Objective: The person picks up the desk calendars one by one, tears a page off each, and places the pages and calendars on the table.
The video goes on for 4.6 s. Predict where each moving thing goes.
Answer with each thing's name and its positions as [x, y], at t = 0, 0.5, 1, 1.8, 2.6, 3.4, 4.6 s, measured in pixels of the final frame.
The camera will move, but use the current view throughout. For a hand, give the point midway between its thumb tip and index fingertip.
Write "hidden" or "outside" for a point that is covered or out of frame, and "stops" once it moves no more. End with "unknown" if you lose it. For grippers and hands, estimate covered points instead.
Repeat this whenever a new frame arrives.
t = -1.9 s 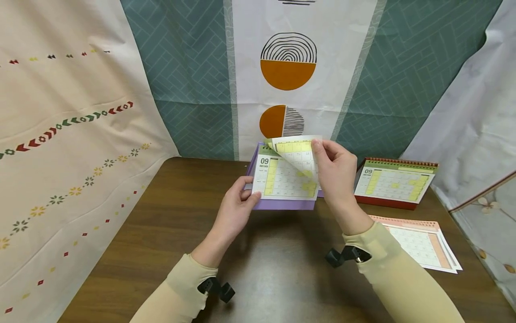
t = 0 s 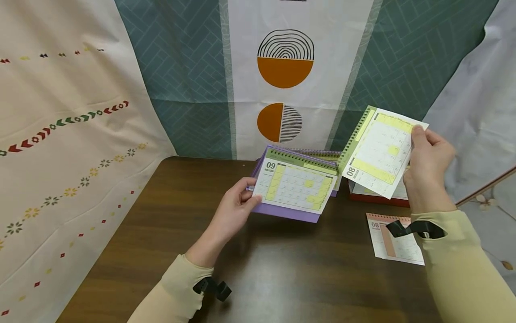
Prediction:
purple desk calendar: [295, 186] [299, 187] [277, 183] [272, 184] [267, 184] [264, 183] [253, 183]
green and yellow July/August calendar page: [382, 151] [387, 151] [399, 170] [423, 206] [393, 219] [412, 231] [413, 243]
left hand: [260, 191] [260, 192] [242, 189] [239, 190] [234, 190] [230, 191] [221, 191]

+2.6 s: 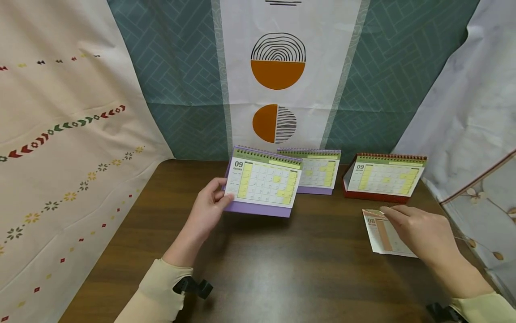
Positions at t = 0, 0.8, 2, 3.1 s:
purple desk calendar: [263, 183] [260, 182] [249, 182] [238, 173]
green and yellow July/August calendar page: [384, 214] [403, 225] [404, 236] [404, 236]
left hand: [230, 190] [227, 190] [217, 191] [210, 180]
right hand: [384, 213] [362, 235] [271, 198] [255, 186]

